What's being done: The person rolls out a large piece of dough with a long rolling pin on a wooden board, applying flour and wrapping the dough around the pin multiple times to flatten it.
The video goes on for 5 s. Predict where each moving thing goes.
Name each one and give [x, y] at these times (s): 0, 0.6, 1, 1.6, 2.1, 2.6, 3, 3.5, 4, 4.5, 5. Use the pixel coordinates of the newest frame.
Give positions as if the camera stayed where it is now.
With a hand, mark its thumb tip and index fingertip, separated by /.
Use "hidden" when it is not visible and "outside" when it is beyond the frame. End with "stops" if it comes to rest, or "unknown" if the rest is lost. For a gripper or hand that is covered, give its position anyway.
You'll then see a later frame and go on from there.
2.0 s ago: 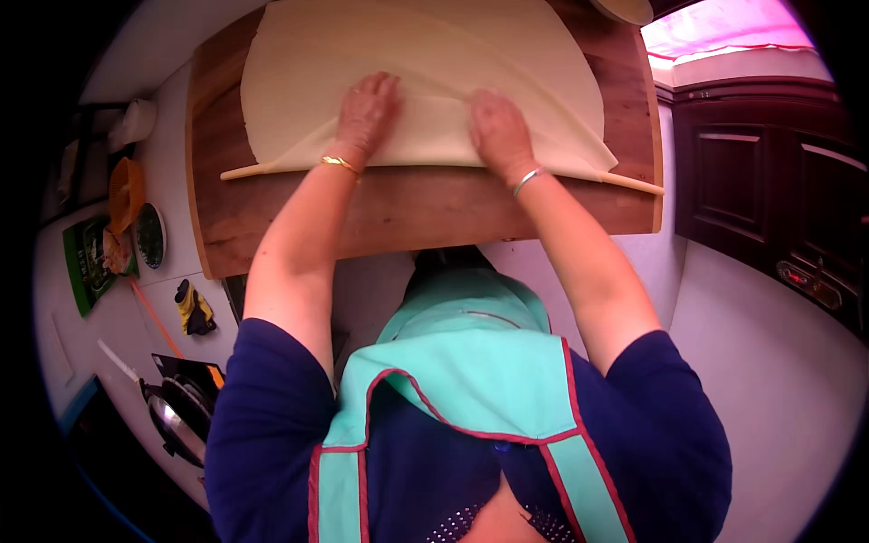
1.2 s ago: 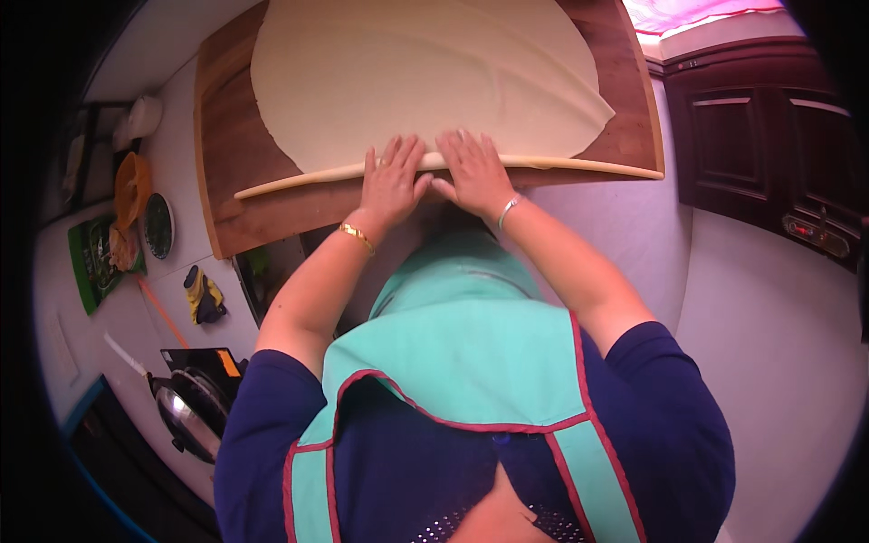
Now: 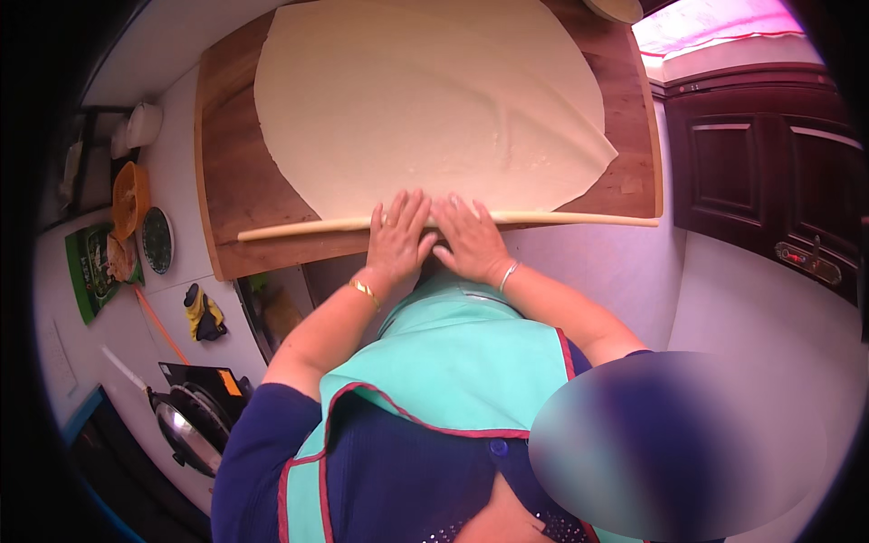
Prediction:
long wooden rolling pin: [445, 219] [433, 163] [430, 127] [403, 174] [400, 197] [420, 188] [413, 196] [469, 180] [528, 149] [528, 149] [440, 193]
large pale dough sheet: [432, 106] [421, 70] [418, 51] [399, 78] [396, 91] [412, 92] [407, 97] [449, 76] [518, 13] [518, 13] [393, 89]
left hand: [432, 236]/[427, 199] [416, 130]/[410, 101] [415, 145]/[414, 120] [363, 172]/[354, 140] [359, 205]/[352, 177] [371, 210]/[363, 185] [333, 199]/[316, 170] [469, 179]/[474, 162] [584, 12]/[591, 2] [556, 44]/[567, 31] [474, 205]/[475, 181]
right hand: [437, 251]/[435, 207] [436, 142]/[439, 112] [441, 145]/[438, 123] [427, 188]/[418, 161] [414, 205]/[410, 180] [449, 196]/[446, 165] [426, 207]/[424, 177] [579, 42]/[577, 40] [603, 4]/[600, 0] [604, 8]/[599, 6] [441, 64]/[439, 64]

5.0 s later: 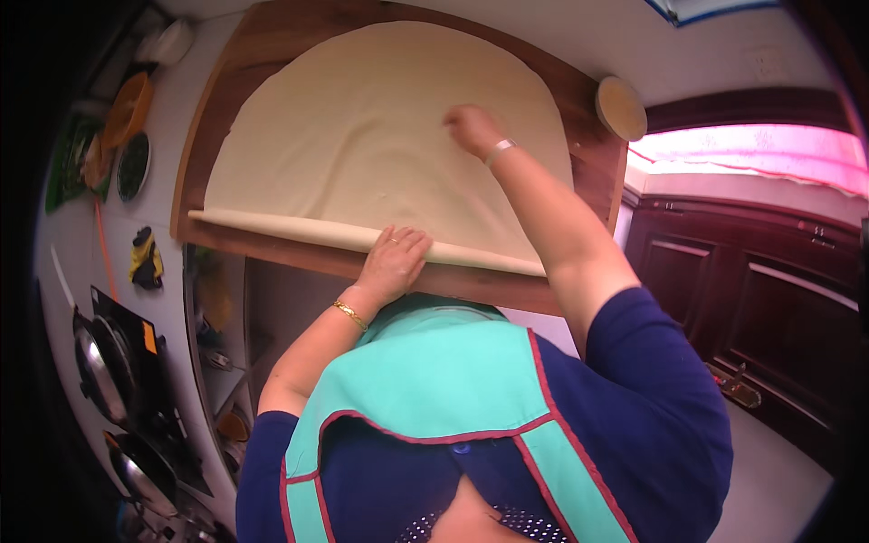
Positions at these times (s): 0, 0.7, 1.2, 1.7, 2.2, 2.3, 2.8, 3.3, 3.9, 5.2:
long wooden rolling pin: [394, 244] [367, 237] [388, 245] [401, 202] [405, 172] [414, 149] [430, 85] [380, 240] [430, 134] [403, 191]
large pale dough sheet: [391, 138] [375, 152] [396, 150] [413, 128] [415, 111] [419, 99] [436, 66] [391, 213] [430, 134] [404, 190]
left hand: [419, 261]/[428, 241] [394, 237]/[404, 210] unknown
right hand: [443, 124]/[441, 123] [423, 192]/[426, 176] [429, 267]/[426, 242] [439, 146]/[462, 119] [455, 125]/[472, 102] [434, 163]/[446, 144] [424, 110]/[434, 84] [388, 261]/[405, 234] [436, 133]/[444, 123] [447, 202]/[448, 205]

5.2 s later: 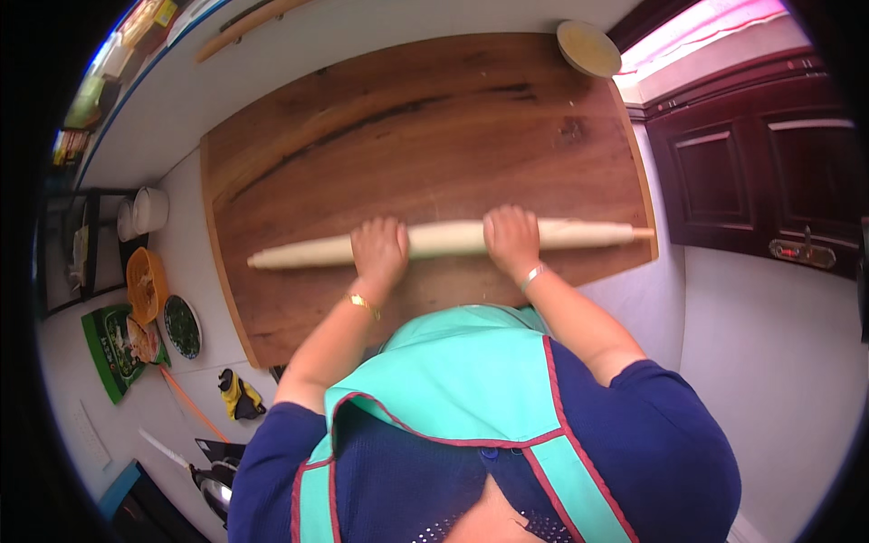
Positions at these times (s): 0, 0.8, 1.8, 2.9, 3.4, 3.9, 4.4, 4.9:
long wooden rolling pin: [448, 239] [452, 193] [437, 97] [458, 197] [452, 148] [435, 107] [460, 276] [456, 202]
large pale dough sheet: [448, 239] [450, 193] [435, 97] [455, 196] [450, 148] [432, 107] [456, 276] [451, 203]
left hand: [402, 229]/[395, 231] [377, 199]/[370, 181] [332, 95]/[328, 104] [376, 194]/[372, 177] [336, 145]/[331, 132] [312, 112]/[309, 118] [332, 267]/[329, 268] [418, 188]/[415, 167]
right hand: [488, 222]/[491, 224] [494, 188]/[497, 171] [503, 77]/[508, 88] [513, 192]/[515, 185] [540, 133]/[542, 125] [527, 85]/[528, 94] [552, 249]/[553, 254] [467, 181]/[472, 162]

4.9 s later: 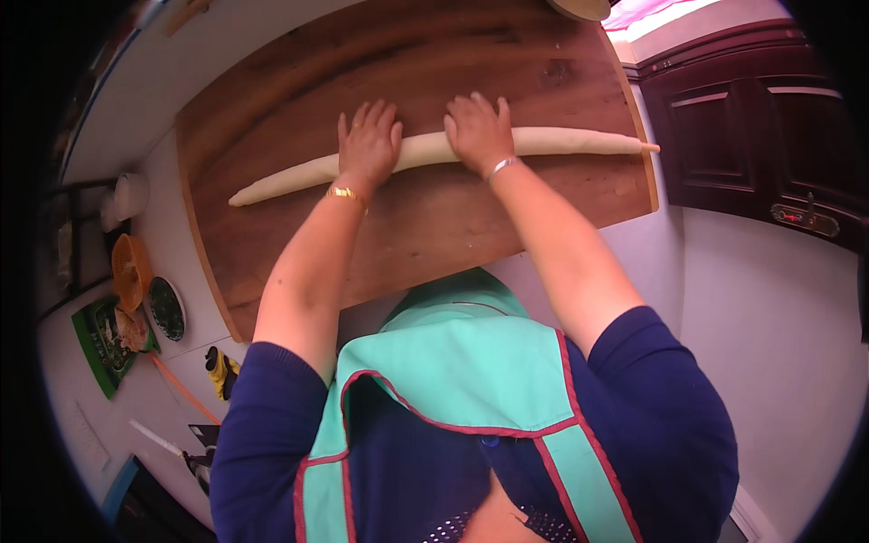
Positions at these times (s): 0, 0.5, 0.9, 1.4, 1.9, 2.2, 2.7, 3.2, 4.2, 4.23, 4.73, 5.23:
long wooden rolling pin: [437, 147] [430, 99] [424, 59] [439, 141] [445, 181] [437, 135] [433, 58] [430, 59] [423, 103] [425, 114] [424, 196] [444, 62]
large pale dough sheet: [432, 148] [425, 100] [420, 59] [434, 141] [439, 182] [432, 136] [428, 60] [427, 57] [430, 49] [431, 55] [429, 100] [443, 45]
left hand: [396, 133]/[392, 113] [302, 112]/[293, 97] [306, 82]/[303, 78] [313, 146]/[310, 152] [400, 195]/[392, 171] [347, 135]/[340, 118] [338, 79]/[330, 68] [321, 81]/[314, 66] [339, 100]/[333, 78] [340, 107]/[335, 85] [350, 191]/[363, 171] [351, 73]/[372, 47]
right hand: [448, 124]/[453, 105] [515, 75]/[515, 63] [516, 35]/[518, 32] [530, 112]/[533, 124] [455, 192]/[460, 166] [490, 116]/[491, 103] [503, 55]/[509, 46] [508, 72]/[515, 47] [477, 137]/[482, 111] [480, 144]/[484, 116] [488, 213]/[483, 188] [506, 89]/[506, 63]

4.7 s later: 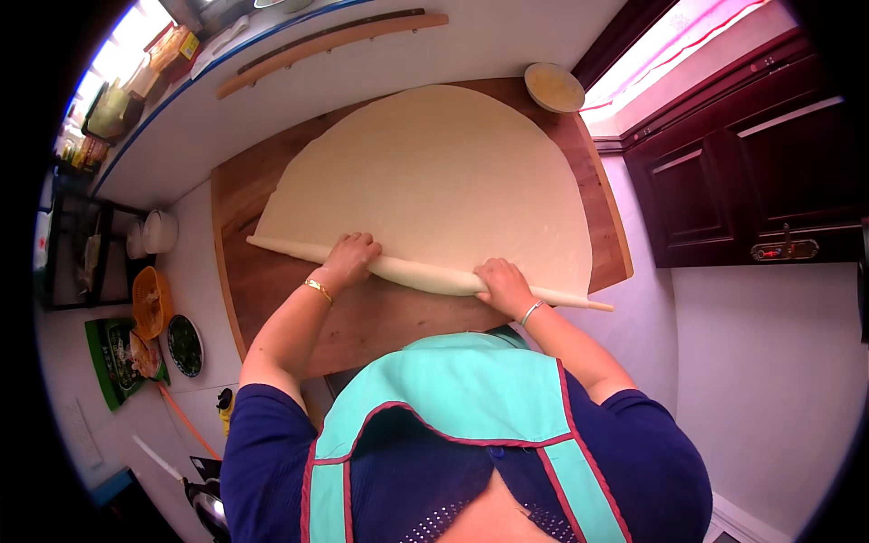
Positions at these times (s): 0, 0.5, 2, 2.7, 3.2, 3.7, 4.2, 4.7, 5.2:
long wooden rolling pin: [426, 276] [444, 161] [427, 305] [482, 245] [480, 241] [477, 255] [479, 276] [469, 268] [469, 253]
large pale dough sheet: [432, 193] [443, 145] [433, 209] [447, 212] [443, 191] [442, 203] [435, 197] [423, 188] [428, 184]
left hand: [364, 268]/[376, 252] [369, 166]/[385, 144] [391, 314]/[394, 310] [479, 299]/[478, 289] [451, 239]/[451, 234] [453, 250]/[449, 245] [470, 291]/[462, 266] [469, 273]/[455, 247] [458, 246]/[446, 222]
right hand: [480, 291]/[476, 269] [494, 183]/[494, 161] [464, 307]/[450, 300] [525, 219]/[512, 218] [523, 221]/[517, 211] [478, 276]/[463, 243] [485, 299]/[472, 262] [474, 279]/[464, 244] [465, 251]/[456, 226]

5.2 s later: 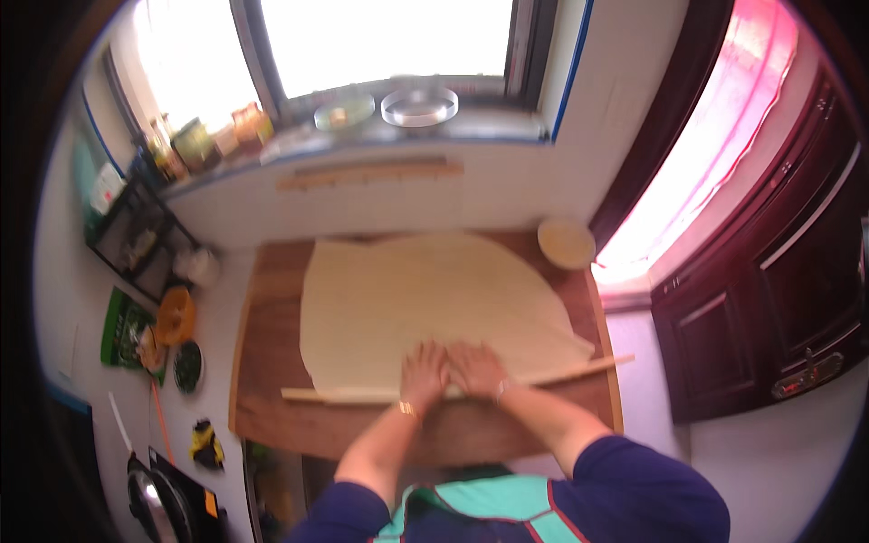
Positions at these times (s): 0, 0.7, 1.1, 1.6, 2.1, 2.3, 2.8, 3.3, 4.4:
long wooden rolling pin: [459, 388] [457, 420] [456, 424] [447, 394] [444, 383] [443, 377] [421, 418] [441, 402] [423, 424]
large pale dough sheet: [434, 318] [434, 332] [434, 334] [427, 322] [425, 319] [422, 315] [418, 341] [418, 335] [414, 353]
left hand: [450, 380]/[445, 356] [454, 426]/[445, 399] [450, 427]/[441, 401] [378, 379]/[364, 358] [424, 370]/[415, 347] [426, 397]/[418, 376] [371, 417]/[361, 392] [415, 416]/[412, 398] [374, 437]/[370, 423]
right hand: [454, 385]/[452, 362] [459, 438]/[452, 407] [457, 445]/[450, 412] [484, 378]/[485, 346] [457, 379]/[454, 350] [474, 393]/[469, 367] [434, 425]/[425, 409] [475, 407]/[469, 393] [448, 430]/[443, 412]

